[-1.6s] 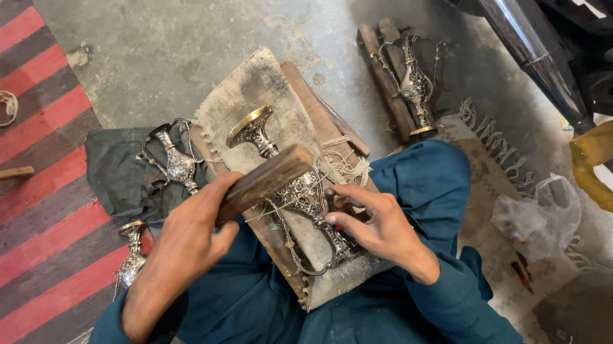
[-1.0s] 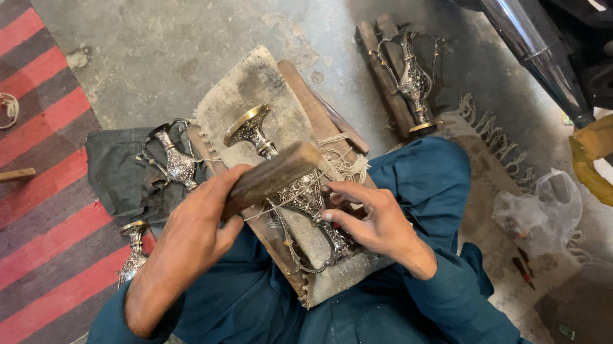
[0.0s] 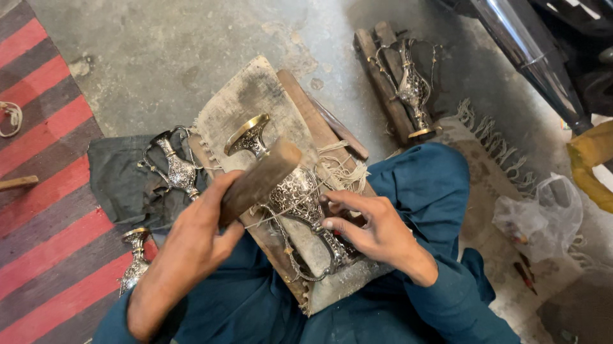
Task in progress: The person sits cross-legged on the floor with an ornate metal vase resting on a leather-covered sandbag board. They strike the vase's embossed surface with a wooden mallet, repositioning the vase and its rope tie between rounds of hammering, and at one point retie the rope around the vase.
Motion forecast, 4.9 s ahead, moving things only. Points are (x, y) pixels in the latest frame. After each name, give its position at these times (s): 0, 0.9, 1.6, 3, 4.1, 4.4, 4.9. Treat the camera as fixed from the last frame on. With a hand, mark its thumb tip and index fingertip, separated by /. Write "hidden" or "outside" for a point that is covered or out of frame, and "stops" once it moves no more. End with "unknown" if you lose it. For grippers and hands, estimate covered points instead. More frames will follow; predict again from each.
wooden mallet stick: (247, 189) (258, 207) (248, 205) (252, 199) (247, 197) (274, 203) (283, 188)
small metal chisel: (327, 208) (340, 210) (339, 217) (338, 211) (342, 212) (351, 214) (353, 214)
left hand: (241, 222)/(239, 172) (244, 240)/(249, 191) (241, 220)/(269, 178) (244, 219)/(258, 180) (236, 219)/(254, 172) (261, 232)/(273, 188) (267, 215)/(286, 160)
right hand: (326, 224)/(324, 195) (340, 224)/(340, 199) (336, 231)/(338, 204) (334, 227)/(336, 200) (340, 226)/(342, 201) (347, 230)/(349, 209) (350, 229)/(355, 207)

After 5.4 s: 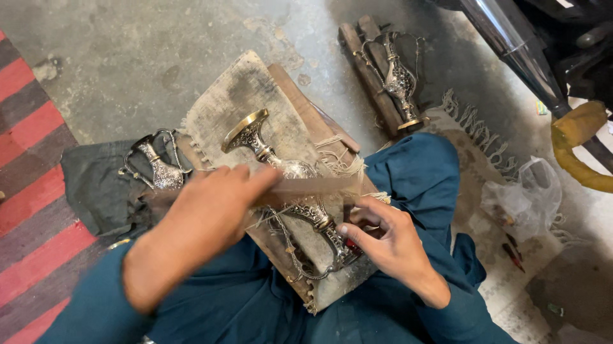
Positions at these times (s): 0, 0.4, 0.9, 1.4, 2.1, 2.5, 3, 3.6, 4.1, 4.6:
wooden mallet stick: (257, 195) (266, 185) (254, 192) (274, 180) (251, 191) (243, 182) (230, 305) hidden hidden hidden
ornate silver two-handled vase: (300, 188) (300, 188) (300, 188) (300, 188) (300, 188) (300, 188) (300, 188) (300, 188) (268, 189) (240, 217)
small metal chisel: (348, 212) (348, 207) (346, 208) (345, 208) (345, 208) (364, 204) (354, 173) (344, 142) (375, 171) (380, 219)
knotted white rope: (285, 208) (285, 208) (285, 208) (285, 208) (285, 208) (285, 208) (285, 208) (285, 193) (300, 173) (320, 242)
left hand: (241, 209)/(278, 168) (254, 210)/(277, 159) (244, 206)/(277, 165) (261, 212)/(275, 159) (240, 199)/(271, 170) (227, 209)/(245, 160) (250, 322)/(224, 283) (231, 198)/(205, 166) (206, 147)/(192, 130) (187, 270)/(152, 253)
right hand: (345, 228)/(350, 202) (344, 224)/(350, 200) (342, 224)/(349, 200) (342, 223)/(348, 200) (342, 224)/(349, 202) (364, 215)/(363, 195) (340, 243)/(345, 223) (324, 147)/(331, 149) (355, 185)/(375, 178) (371, 247)/(368, 234)

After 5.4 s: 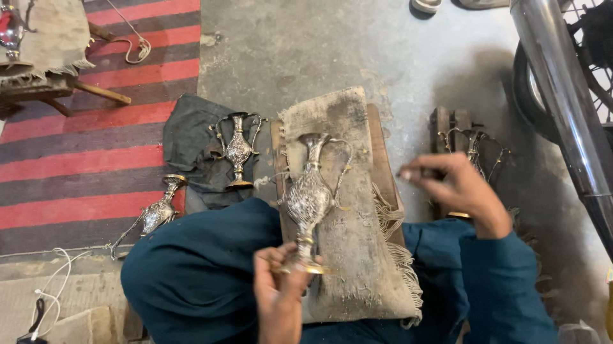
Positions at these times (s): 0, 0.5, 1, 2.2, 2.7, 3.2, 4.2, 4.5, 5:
wooden mallet stick: hidden hidden hidden hidden hidden hidden (265, 196) (261, 180) (256, 165)
ornate silver two-handled vase: (309, 199) (341, 209) (340, 205) stops
small metal chisel: (427, 174) hidden hidden (406, 184) (417, 144) (339, 117) (317, 135) stops
knotted white rope: (335, 169) (326, 179) (324, 180) (341, 186) (320, 183) stops
left hand: (298, 265)/(282, 255) (355, 285)/(341, 277) (350, 273)/(334, 250) (318, 154)/(328, 137) unknown
right hand: (405, 179)/(400, 170) (382, 171)/(380, 162) (357, 185)/(354, 179) (386, 181)/(391, 176) (413, 155)/(409, 143) (340, 127)/(332, 113) (320, 145)/(312, 127) stops

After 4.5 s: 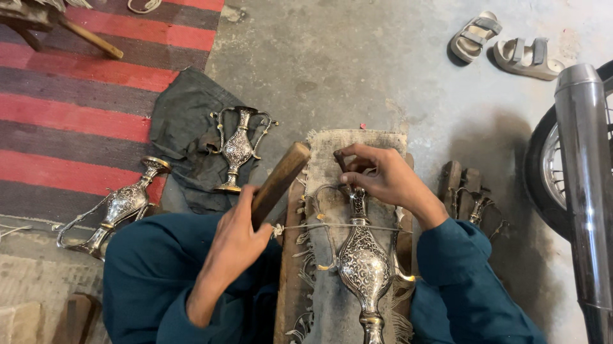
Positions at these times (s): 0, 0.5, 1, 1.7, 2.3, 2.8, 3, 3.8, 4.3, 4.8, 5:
wooden mallet stick: (268, 198) (267, 182) (272, 163) (270, 175) (268, 172) (254, 198) (271, 195) (267, 170) (277, 156) stops
left hand: (266, 221)/(258, 189) (267, 197)/(275, 152) (272, 191)/(268, 145) (271, 188)/(278, 146) (269, 184)/(279, 139) (279, 223)/(266, 178) (280, 224)/(272, 189) (258, 190)/(270, 147) (271, 179)/(280, 134) (274, 176)/(286, 131) (274, 176)/(287, 131)

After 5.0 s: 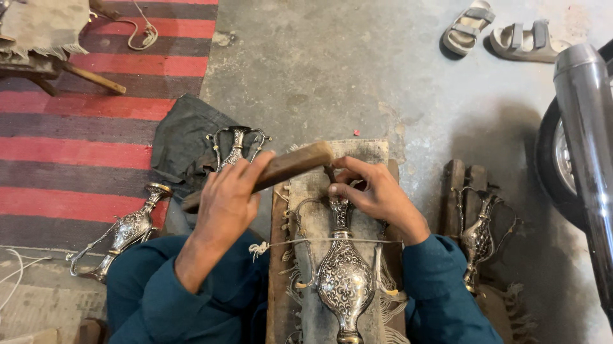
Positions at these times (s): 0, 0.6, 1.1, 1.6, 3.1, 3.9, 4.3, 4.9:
wooden mallet stick: (259, 177) (255, 175) (258, 186) (260, 181) (266, 165) (253, 174) (266, 176) (259, 179)
left hand: (261, 193)/(267, 149) (257, 187)/(268, 144) (254, 207)/(252, 163) (257, 197)/(275, 149) (256, 187)/(269, 144) (248, 191)/(262, 150) (255, 202)/(265, 153) (252, 194)/(278, 149)
right hand: (333, 189)/(330, 165) (332, 190)/(329, 166) (341, 192)/(339, 168) (337, 194)/(335, 170) (336, 192)/(334, 168) (337, 192)/(336, 170) (340, 196)/(337, 173) (339, 198)/(339, 176)

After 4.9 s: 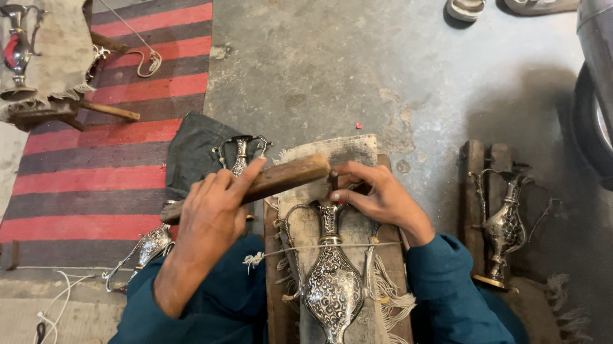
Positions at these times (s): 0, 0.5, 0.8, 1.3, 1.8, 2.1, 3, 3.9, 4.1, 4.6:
wooden mallet stick: (247, 189) (248, 186) (257, 173) (249, 184) (250, 174) (249, 184) hidden hidden hidden hidden
ornate silver two-handled vase: (332, 285) (332, 285) (332, 285) (332, 285) (332, 285) (332, 285) (332, 285) (337, 267) (341, 326) (172, 215)
small metal chisel: (334, 183) (333, 185) (331, 185) (332, 187) (332, 187) (333, 190) hidden (506, 218) (474, 196) (437, 254)
knotted white rope: (317, 247) (317, 247) (317, 247) (317, 247) (317, 247) (317, 247) (317, 247) (389, 230) (349, 216) (327, 213)
left hand: (244, 204)/(260, 157) (247, 203)/(258, 153) (246, 199)/(256, 152) (246, 194)/(254, 154) (245, 193)/(257, 152) (237, 192)/(256, 155) (259, 312)/(263, 280) (366, 288)/(370, 238) outside/(361, 329) (196, 232)/(186, 179)
right hand: (335, 198)/(333, 175) (332, 199)/(331, 174) (332, 198)/(331, 174) (333, 198)/(331, 175) (334, 198)/(330, 176) (336, 199)/(331, 176) (398, 234)/(394, 212) (478, 188)/(471, 184) (448, 182)/(442, 176) (418, 247)/(426, 220)

